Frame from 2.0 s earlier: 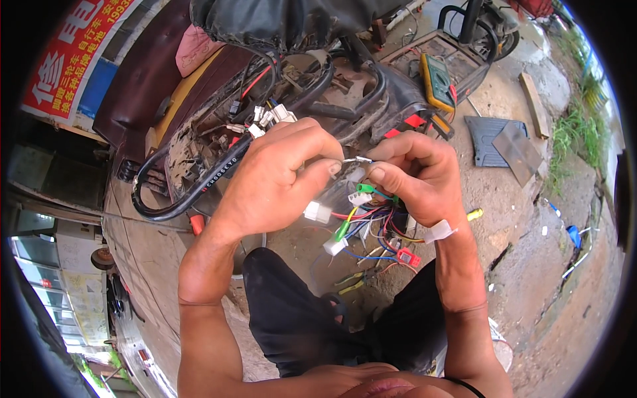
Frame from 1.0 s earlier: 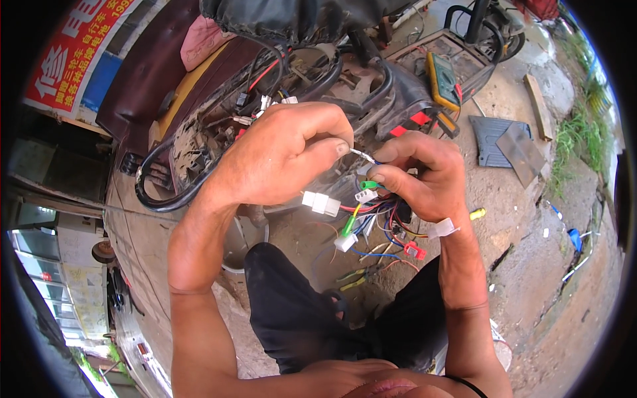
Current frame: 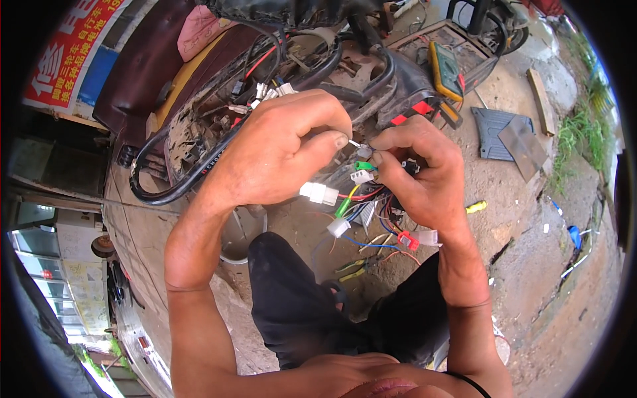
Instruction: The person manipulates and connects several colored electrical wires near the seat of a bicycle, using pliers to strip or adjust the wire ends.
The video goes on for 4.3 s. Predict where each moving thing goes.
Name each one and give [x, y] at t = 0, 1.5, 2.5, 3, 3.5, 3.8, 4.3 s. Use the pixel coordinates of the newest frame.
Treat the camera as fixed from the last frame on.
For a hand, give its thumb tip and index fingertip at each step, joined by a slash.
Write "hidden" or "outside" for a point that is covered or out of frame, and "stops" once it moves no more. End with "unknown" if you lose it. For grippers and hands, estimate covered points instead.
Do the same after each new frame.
bundle of colored wires with plastic connectors: [370, 197] [375, 238] [325, 248] [322, 242] [318, 218] [319, 230] [337, 222]
left hand: [333, 141]/[333, 136] [326, 151]/[338, 146] [316, 166]/[314, 159] [315, 174]/[315, 167] [315, 175]/[319, 167] [317, 181]/[320, 174] [334, 208]/[349, 181]
right hand: [383, 156]/[378, 145] [382, 160]/[370, 172] [348, 201]/[364, 199] [336, 202]/[348, 198] [341, 203]/[346, 199] [336, 212]/[343, 210] [350, 192]/[358, 200]

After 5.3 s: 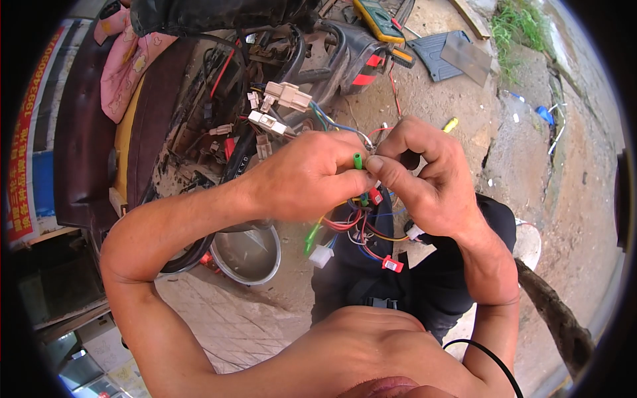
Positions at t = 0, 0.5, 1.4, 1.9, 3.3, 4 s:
bundle of colored wires with plastic connectors: [360, 214] [362, 214] [369, 207] [368, 202] [377, 196] [371, 192]
left hand: [365, 180]/[356, 184] [365, 170]/[360, 176] [363, 159]/[360, 166] [359, 150]/[353, 160] [365, 157]/[365, 163] [342, 150]/[347, 144]
right hand: [377, 166]/[385, 165] [382, 159]/[387, 162] [383, 149]/[384, 153] [380, 145]/[384, 153] [381, 139]/[382, 141] [374, 164]/[387, 158]

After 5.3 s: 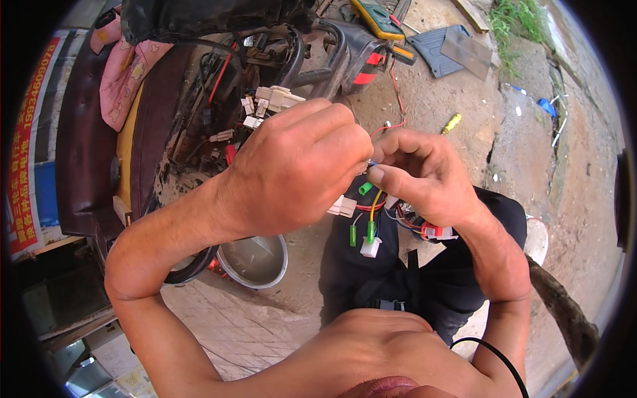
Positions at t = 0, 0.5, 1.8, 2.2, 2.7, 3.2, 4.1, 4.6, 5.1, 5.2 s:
bundle of colored wires with plastic connectors: [380, 207] [390, 209] [399, 220] [397, 221] [396, 230] [403, 227] [403, 222] [396, 219] [389, 212] [387, 212]
left hand: [346, 159]/[353, 155] [346, 163]/[356, 151] [338, 161]/[344, 158] [344, 163]/[348, 157] [343, 171]/[352, 170] [356, 151]/[363, 156] [360, 166]/[366, 159] [357, 172]/[365, 165] [343, 160]/[360, 154] [339, 160]/[359, 155]
right hand: [372, 176]/[370, 163] [378, 170]/[386, 170] [389, 174]/[396, 177] [386, 177]/[394, 175] [372, 182]/[381, 178] [381, 171]/[386, 168] [389, 177]/[395, 170] [396, 182]/[394, 173] [392, 171]/[393, 166] [389, 171]/[392, 167]

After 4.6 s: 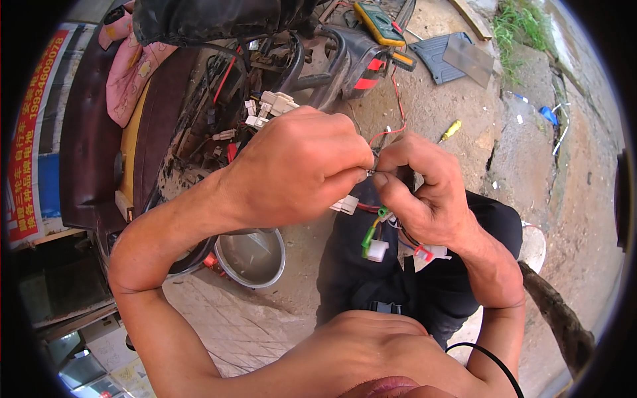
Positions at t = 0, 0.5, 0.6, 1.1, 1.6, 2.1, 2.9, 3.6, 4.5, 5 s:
bundle of colored wires with plastic connectors: [386, 217] [379, 211] [377, 210] [380, 202] [384, 192] [381, 193] [385, 203] [386, 194] [383, 186] [387, 188]
left hand: [349, 171]/[356, 165] [336, 160]/[352, 154] [333, 160]/[351, 155] [347, 164]/[359, 152] [380, 170]/[385, 152] [380, 157]/[382, 158] [380, 153]/[381, 162] [372, 142]/[376, 144] [361, 137]/[366, 131] [370, 145]/[374, 135]
right hand: [387, 182]/[385, 173] [383, 171]/[384, 166] [381, 171]/[383, 167] [385, 152]/[391, 152] [397, 149]/[404, 149] [390, 145]/[392, 144] [397, 149]/[401, 143] [388, 146]/[394, 138] [392, 151]/[397, 144] [395, 161]/[399, 152]

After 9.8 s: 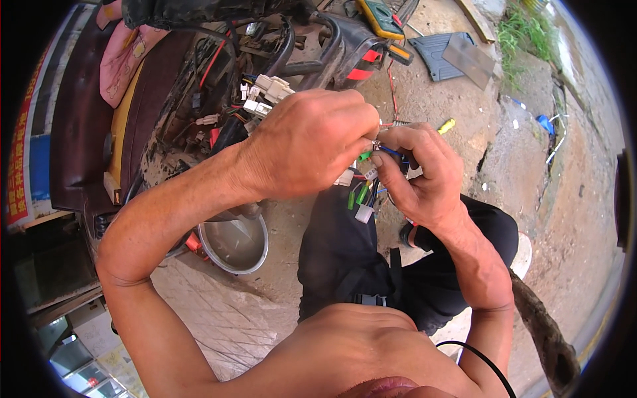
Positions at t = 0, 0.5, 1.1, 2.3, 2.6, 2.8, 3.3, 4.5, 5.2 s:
bundle of colored wires with plastic connectors: [370, 183] [370, 202] [373, 186] [370, 163] [372, 178] [373, 187] [384, 181] [388, 191] [370, 184]
left hand: [360, 143]/[361, 136] [359, 153]/[364, 145] [337, 136]/[346, 125] [344, 135]/[348, 126] [358, 142]/[365, 132] [361, 149]/[365, 137] [369, 174]/[373, 154] [373, 155]/[369, 153] [365, 137]/[368, 136]
right hand: [382, 153]/[388, 141] [371, 162]/[378, 174] [379, 161]/[380, 157] [381, 146]/[385, 144] [381, 155]/[385, 150] [380, 160]/[383, 156] [386, 145]/[391, 146] [389, 149]/[391, 153] [383, 149]/[387, 143]

